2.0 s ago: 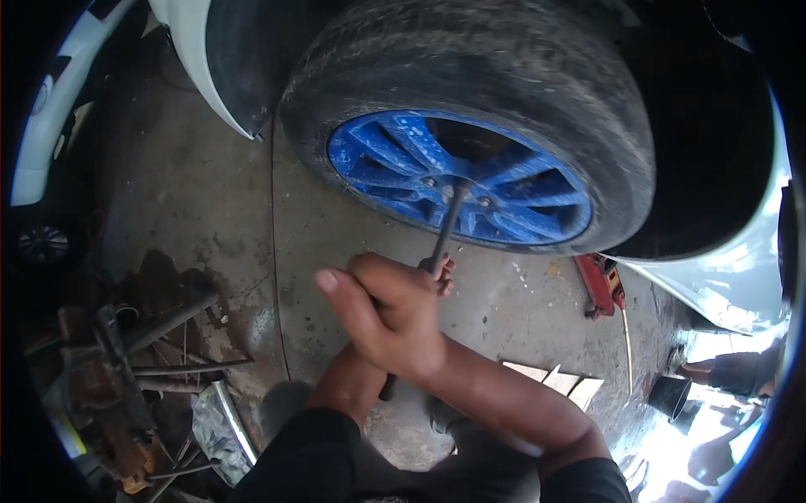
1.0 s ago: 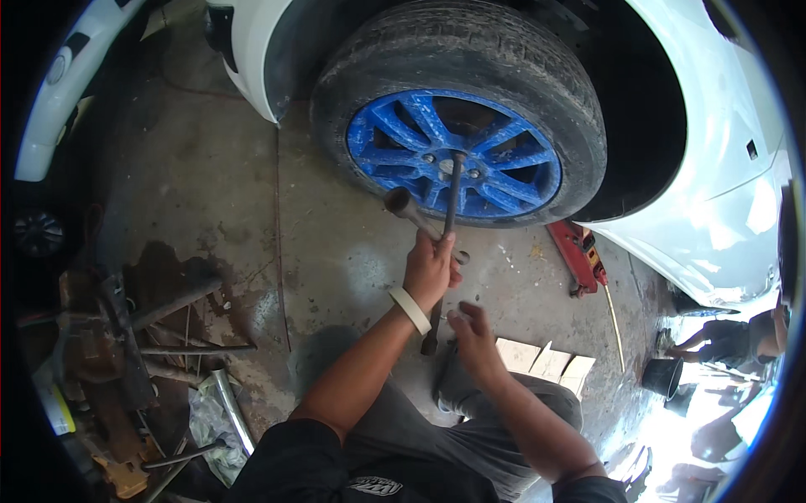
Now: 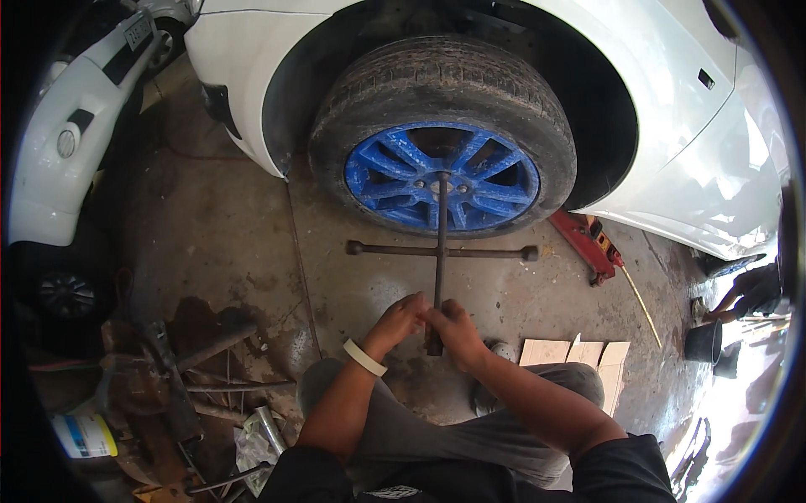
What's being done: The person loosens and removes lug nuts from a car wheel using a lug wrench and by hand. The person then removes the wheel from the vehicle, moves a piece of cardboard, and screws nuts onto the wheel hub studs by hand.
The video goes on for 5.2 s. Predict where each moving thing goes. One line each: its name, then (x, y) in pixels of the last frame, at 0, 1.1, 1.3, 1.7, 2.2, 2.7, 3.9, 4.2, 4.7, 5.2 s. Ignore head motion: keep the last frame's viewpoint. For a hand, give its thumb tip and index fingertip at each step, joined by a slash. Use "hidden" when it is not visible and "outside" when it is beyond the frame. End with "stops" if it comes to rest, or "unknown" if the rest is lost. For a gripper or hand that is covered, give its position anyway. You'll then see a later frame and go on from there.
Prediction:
left hand: (419, 295)/(427, 308) (442, 314)/(449, 315) (445, 314)/(456, 314) (454, 328)/(459, 320) (457, 321)/(456, 310) (446, 293)/(443, 301) (425, 272)/(445, 279) (442, 285)/(436, 276) (424, 276)/(440, 269) (444, 280)/(444, 284)
right hand: (431, 306)/(430, 315) (473, 263)/(452, 272) (502, 239)/(486, 235) (396, 363)/(382, 347) (424, 341)/(414, 329) (455, 304)/(456, 283) (474, 287)/(481, 279) (474, 306)/(475, 305) (458, 336)/(464, 329) (480, 325)/(488, 321)

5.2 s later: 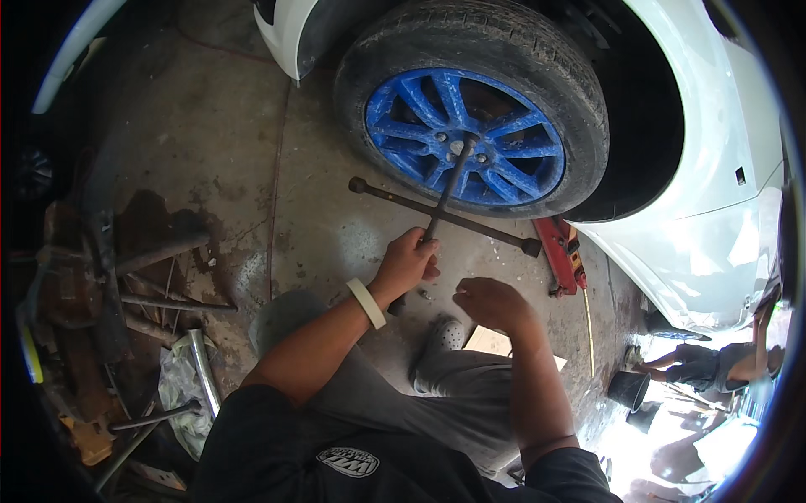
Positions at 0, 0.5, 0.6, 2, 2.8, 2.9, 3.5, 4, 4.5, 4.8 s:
metal cross lug wrench: (437, 213) (431, 216) (429, 215) (425, 215) (397, 222) (388, 222) (367, 232) (380, 246) (402, 237) (433, 230)
small metal lug nut: hidden hidden hidden hidden (460, 148) (452, 149) (434, 213) (425, 298) stops
left hand: (438, 242)/(434, 246) (434, 246)/(429, 234) (436, 250)/(428, 234) (427, 224)/(424, 233) (398, 233)/(394, 238) (390, 233)/(386, 240) (369, 244)/(359, 246) (380, 257)/(371, 252) (408, 248)/(401, 250) (434, 239)/(429, 249)
right hand: (458, 299)/(464, 297) (440, 302)/(447, 300) (438, 302)/(445, 300) (550, 215)/(552, 207) (475, 145)/(459, 141) (472, 143)/(457, 139) (433, 215)/(432, 223) (405, 312)/(413, 315) (473, 269)/(469, 268) (531, 242)/(507, 244)

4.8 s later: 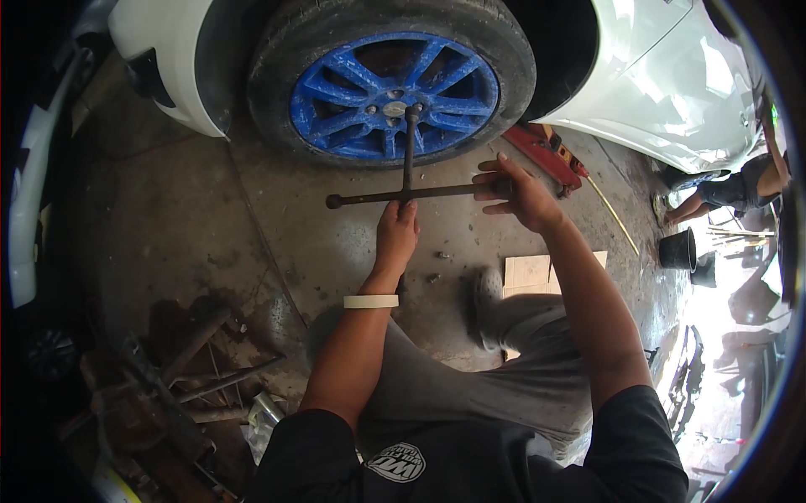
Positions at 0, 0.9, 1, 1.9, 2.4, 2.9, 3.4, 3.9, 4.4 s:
metal cross lug wrench: (407, 194) (420, 190) (422, 189) (407, 182) (404, 184) (403, 184) (418, 180) (422, 178) (431, 180)
left hand: (413, 201)/(414, 213) (426, 200)/(425, 207) (427, 198)/(426, 206) (420, 215)/(412, 214) (424, 238)/(417, 246) (419, 236)/(402, 244) (325, 133)/(315, 141) (318, 135)/(320, 141) (320, 138)/(323, 145)
right hand: (500, 156)/(481, 171) (497, 164)/(494, 172) (499, 163)/(495, 171) (468, 175)/(468, 185) (460, 182)/(463, 194) (457, 201)/(462, 196) (464, 191)/(469, 191) (476, 191)/(480, 192) (467, 204)/(489, 203)

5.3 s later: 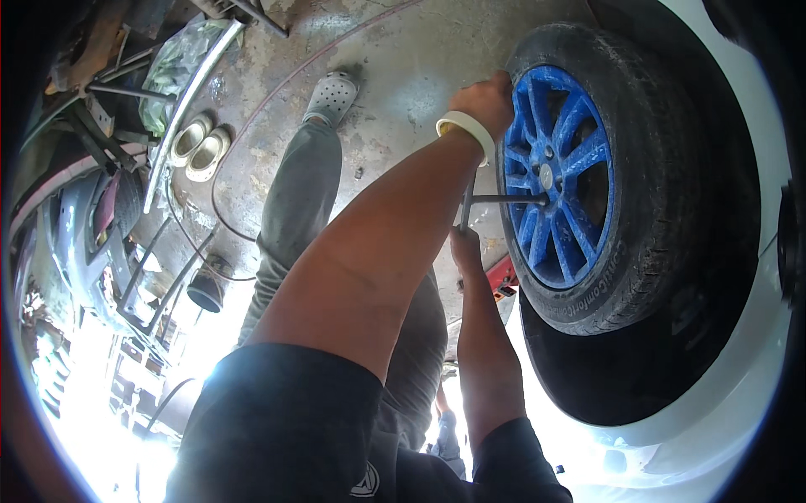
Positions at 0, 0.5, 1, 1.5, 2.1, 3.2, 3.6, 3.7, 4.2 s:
metal cross lug wrench: (467, 199) (466, 199) (466, 194) (463, 208) (450, 166) (465, 153) (463, 152) (464, 153) (438, 159)
left hand: (508, 89)/(502, 87) (482, 87)/(473, 84) (452, 204)/(460, 198) (453, 206)/(451, 199) (454, 177)/(436, 173) (473, 160)/(456, 161) (413, 155)/(393, 143) (414, 172)/(399, 148) (420, 190)/(441, 151)
right hand: (448, 226)/(452, 240) (455, 247)/(460, 256) (469, 149)/(463, 157) (463, 244)/(475, 245) (445, 208)/(447, 198) (454, 211)/(461, 227) (461, 200)/(461, 223) (460, 203)/(462, 223) (431, 212)/(435, 229)

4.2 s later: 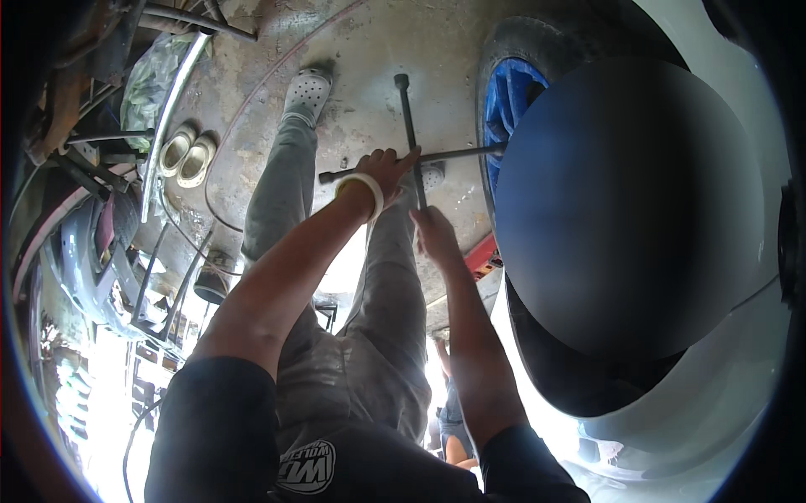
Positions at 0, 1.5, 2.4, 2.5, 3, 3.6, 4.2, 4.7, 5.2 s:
metal cross lug wrench: (416, 158) (437, 155) stops
left hand: (400, 190)/(417, 151) (444, 161)/(430, 157) (457, 152)/(441, 148) (474, 96)/(450, 75) (478, 44)/(467, 45) (469, 38)/(464, 36) (450, 32)/(446, 31) (427, 158)/(427, 150) (434, 150)/(431, 144)
right hand: (411, 210)/(416, 224) (430, 211)/(433, 208) (423, 179)/(429, 189) (420, 178)/(429, 193) (418, 177)/(424, 191) (420, 182)/(423, 192) (427, 195)/(430, 206) (439, 173)/(439, 168) (456, 197)/(458, 184)

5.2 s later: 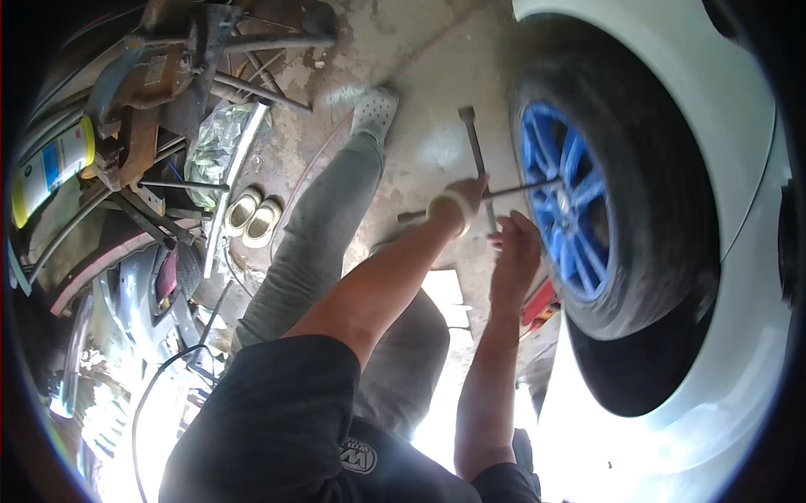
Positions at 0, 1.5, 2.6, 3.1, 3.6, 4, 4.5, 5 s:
metal cross lug wrench: (486, 196) (489, 191) (488, 181) (482, 174) (494, 188) (490, 182) (491, 179) (489, 185)
left hand: (483, 198)/(480, 193) (486, 193)/(484, 203) (488, 170)/(481, 195) (478, 185)/(481, 165) (487, 197)/(488, 184) (497, 183)/(485, 190) (492, 188)/(481, 192) (491, 178)/(483, 187)
right hand: (506, 228)/(507, 219) (400, 261)/(405, 258) (443, 239)/(442, 233) (440, 245)/(445, 242) (424, 242)/(435, 233) (422, 238)/(435, 227) (435, 217)/(455, 197) (416, 243)/(420, 230)

